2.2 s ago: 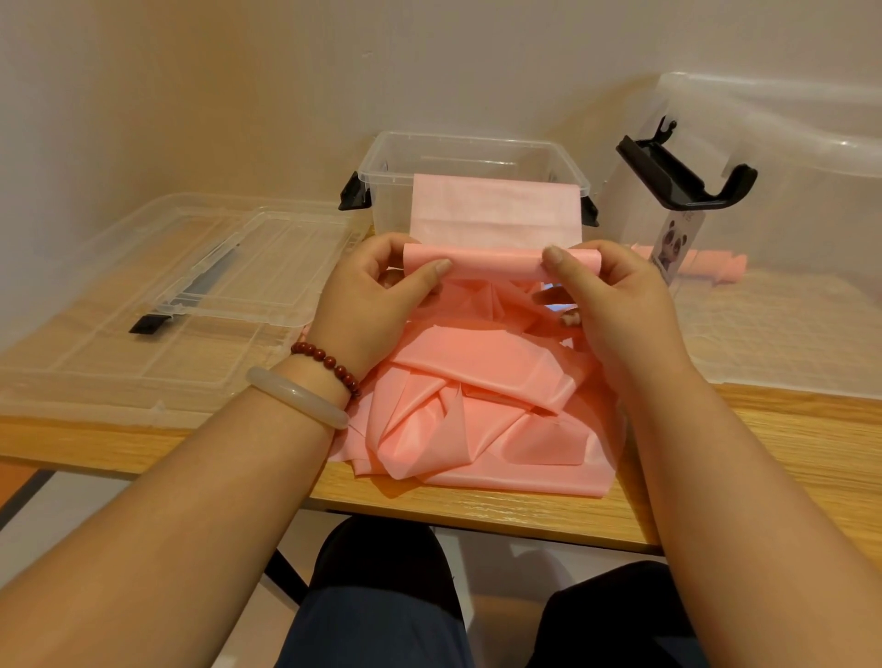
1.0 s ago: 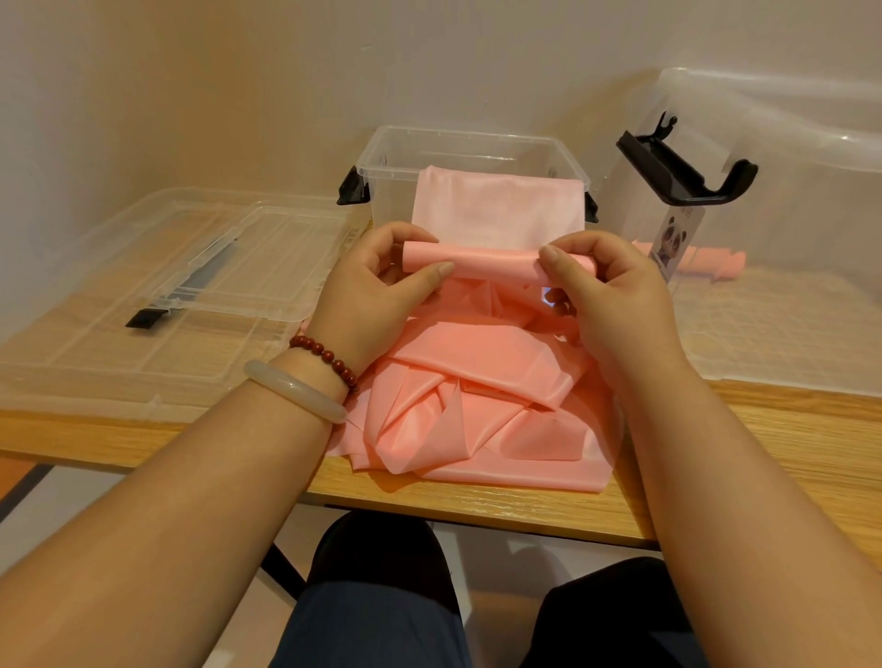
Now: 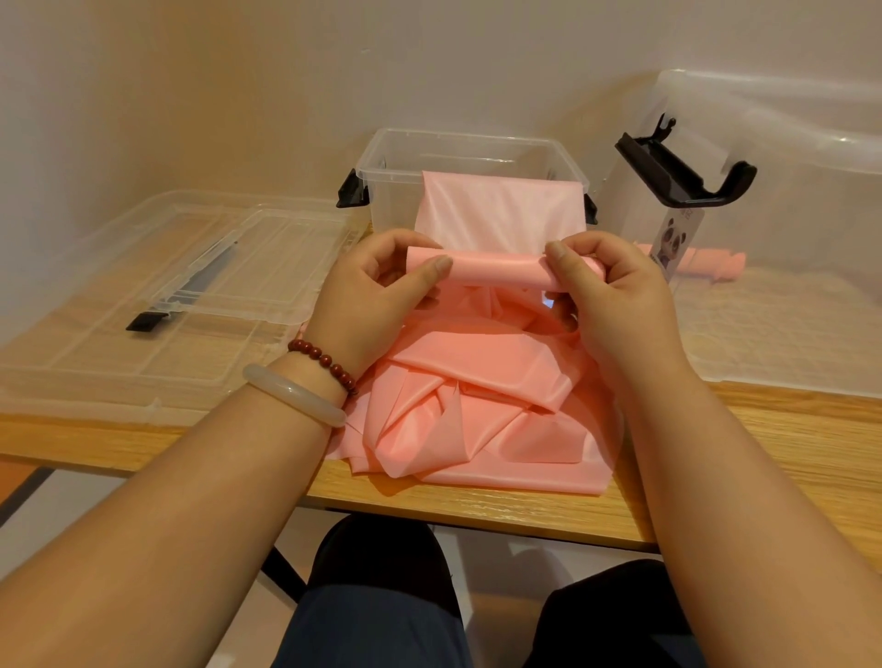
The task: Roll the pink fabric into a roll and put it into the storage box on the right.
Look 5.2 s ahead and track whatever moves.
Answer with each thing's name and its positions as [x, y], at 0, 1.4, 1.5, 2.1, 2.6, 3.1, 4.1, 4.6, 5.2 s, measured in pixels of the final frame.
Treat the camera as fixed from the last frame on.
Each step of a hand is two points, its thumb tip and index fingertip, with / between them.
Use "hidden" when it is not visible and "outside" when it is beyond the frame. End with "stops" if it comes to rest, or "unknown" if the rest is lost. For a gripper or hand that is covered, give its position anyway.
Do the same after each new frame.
pink fabric strip: [503, 264] [507, 268] [506, 269] [503, 269] [496, 263] [496, 263] [484, 267] [490, 269] [493, 273]
left hand: [443, 261]/[441, 250] [418, 175]/[428, 163] [417, 174]/[427, 164] [458, 264]/[449, 229] [443, 262]/[444, 246] [431, 265]/[437, 257] [421, 258]/[426, 261] [438, 275]/[431, 253] [442, 285]/[439, 259]
right hand: [551, 245]/[551, 261] [556, 251]/[556, 259] [556, 252]/[554, 259] [554, 247]/[551, 255] [543, 274]/[544, 250] [556, 247]/[548, 260] [541, 262]/[556, 239] [546, 265]/[539, 271] [538, 273]/[535, 275]

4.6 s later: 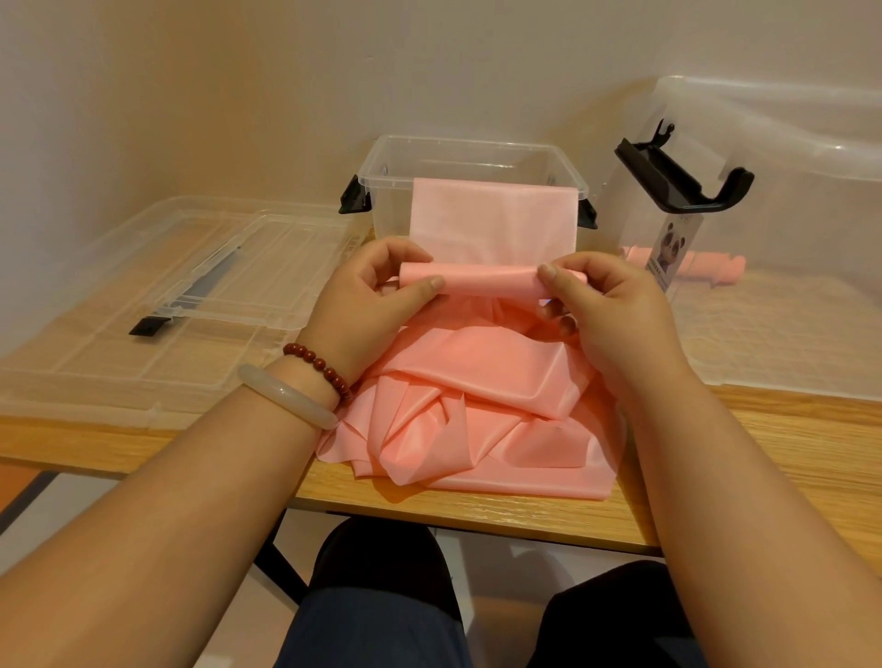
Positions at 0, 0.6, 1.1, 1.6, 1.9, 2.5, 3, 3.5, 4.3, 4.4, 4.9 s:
pink fabric strip: [491, 274] [493, 278] [494, 281] [493, 280] [493, 281] [489, 286] [491, 292] [494, 292] [503, 229] [503, 229] [490, 245]
left hand: [439, 280]/[432, 258] [443, 290]/[440, 264] [442, 281]/[445, 270] [442, 288]/[440, 262] [444, 286]/[441, 273] [448, 290]/[446, 272] [456, 306]/[453, 275] [455, 302]/[451, 270] [450, 215]/[449, 194] [444, 215]/[440, 192] [440, 235]/[434, 215]
right hand: [546, 270]/[539, 275] [538, 278]/[535, 280] [533, 282]/[537, 289] [526, 294]/[539, 284] [531, 280]/[536, 282] [523, 287]/[533, 272] [523, 298]/[535, 293] [530, 289]/[548, 285] [556, 217]/[562, 209] [544, 223]/[557, 215] [534, 243]/[551, 223]

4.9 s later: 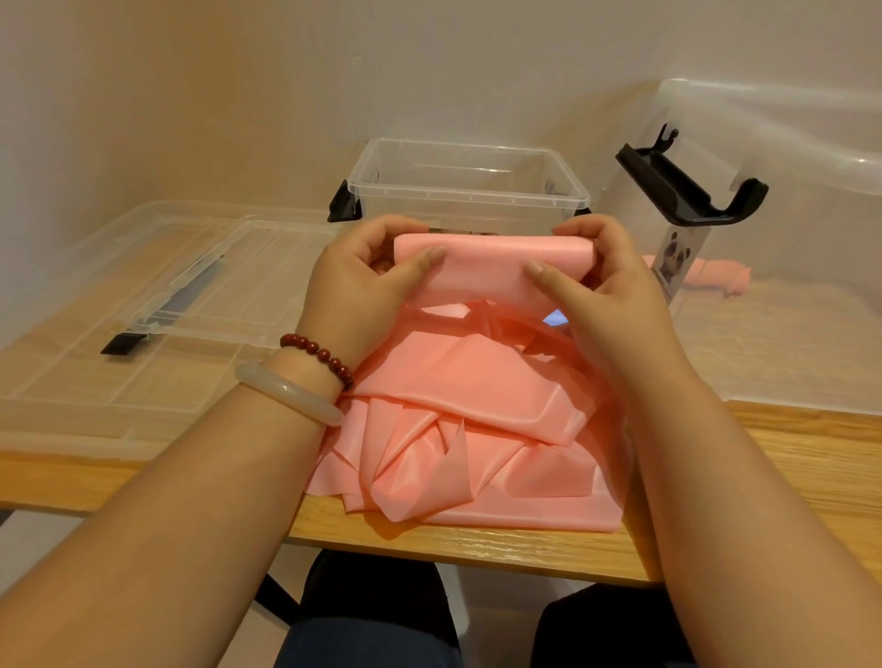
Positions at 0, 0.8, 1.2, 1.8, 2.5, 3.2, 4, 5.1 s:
left hand: [436, 247]/[430, 226] [449, 261]/[436, 226] [446, 265]/[427, 212] [437, 259]/[430, 208] [434, 248]/[435, 213] [438, 258]/[434, 225] [469, 287]/[466, 235] [466, 265]/[472, 227]
right hand: [536, 256]/[554, 235] [536, 257]/[556, 255] [536, 257]/[556, 232] [541, 262]/[567, 229] [540, 268]/[560, 227] [549, 254]/[557, 233] [523, 276]/[520, 259] [506, 263]/[503, 248]

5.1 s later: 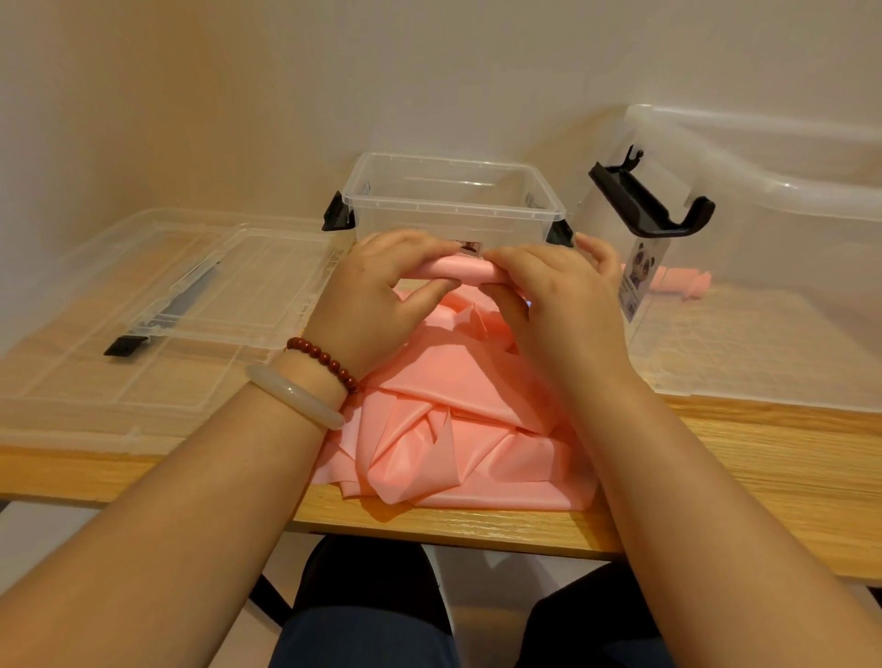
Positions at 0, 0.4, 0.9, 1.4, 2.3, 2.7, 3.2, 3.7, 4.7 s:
pink fabric strip: [470, 269] [474, 248] [479, 226] [459, 143] [621, 13] [772, 51] [722, 159] [642, 256] [622, 273]
left hand: [452, 272]/[457, 238] [446, 247]/[460, 230] [488, 245]/[488, 190] [452, 144]/[464, 124] outside/[603, 8] [778, 29]/[733, 33] [710, 110]/[686, 93] [705, 85]/[677, 111] [668, 114]/[668, 101]
right hand: [488, 270]/[485, 257] [491, 268]/[502, 218] [517, 225]/[510, 210] [477, 142]/[477, 129] [662, 40]/[649, 16] [809, 90]/[824, 57] [780, 193]/[777, 155] [686, 274]/[690, 250] [673, 310]/[671, 281]

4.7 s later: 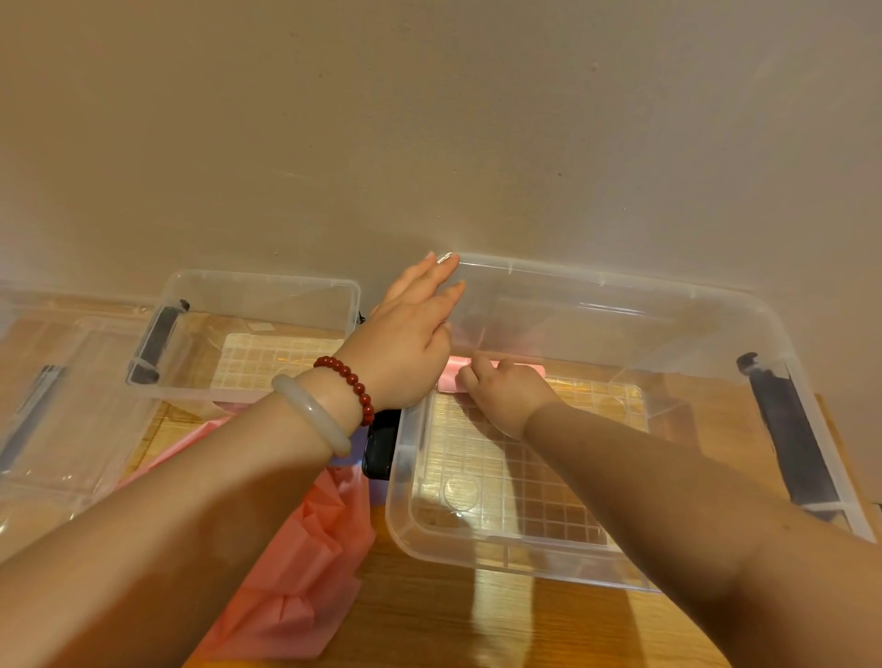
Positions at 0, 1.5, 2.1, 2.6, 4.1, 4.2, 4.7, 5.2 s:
pink fabric strip: [455, 381] [449, 398] [450, 381] [450, 388] [492, 407] stops
left hand: [441, 313]/[464, 271] [438, 313]/[463, 274] [443, 314]/[467, 276] [441, 312]/[466, 276] [374, 283]/[391, 239] [344, 279]/[366, 237] [215, 354]/[247, 316] [173, 471]/[211, 397]
right hand: [493, 425]/[493, 400] [493, 440]/[488, 414] [498, 434]/[489, 405] [474, 399]/[467, 380] [429, 314]/[436, 309] [394, 316]/[397, 306] [242, 361]/[245, 328] [221, 446]/[245, 417]

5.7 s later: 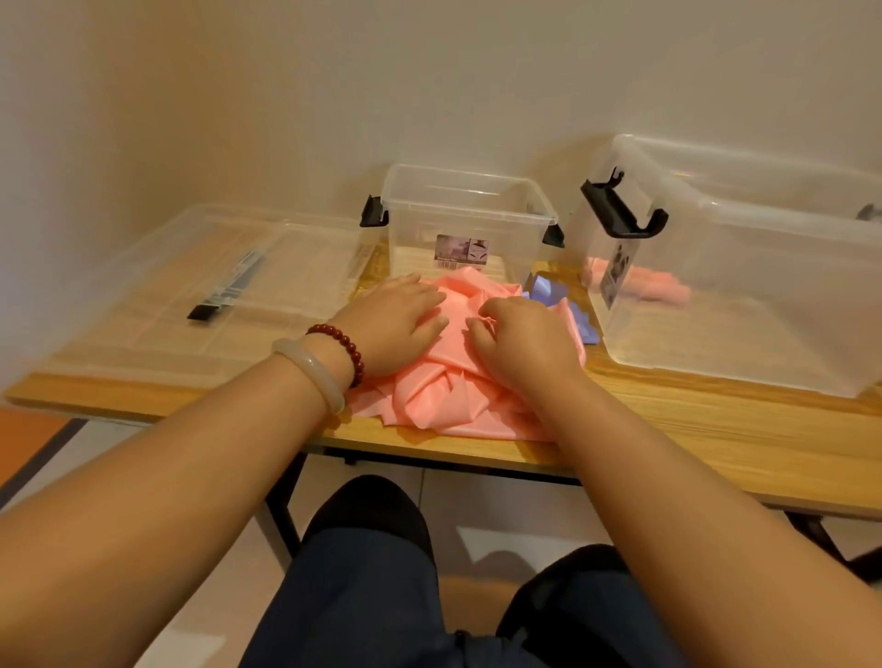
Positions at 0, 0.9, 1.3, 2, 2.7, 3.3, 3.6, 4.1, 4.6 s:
pink fabric strip: [459, 331] [467, 319] [488, 307] [478, 276] [472, 249] [483, 196] [494, 253] [484, 268] [496, 303]
left hand: [447, 315]/[448, 288] [433, 285]/[447, 247] [462, 249]/[472, 253] [495, 254]/[476, 189] [445, 221]/[469, 199] [418, 175]/[445, 147] [482, 214]/[485, 171] [458, 257]/[457, 263] [507, 285]/[516, 242]
right hand: [475, 309]/[486, 316] [489, 325]/[491, 303] [506, 272]/[517, 242] [522, 234]/[487, 186] [533, 234]/[515, 232] [539, 175]/[504, 140] [515, 207]/[490, 186] [513, 296]/[530, 281] [520, 252]/[523, 246]

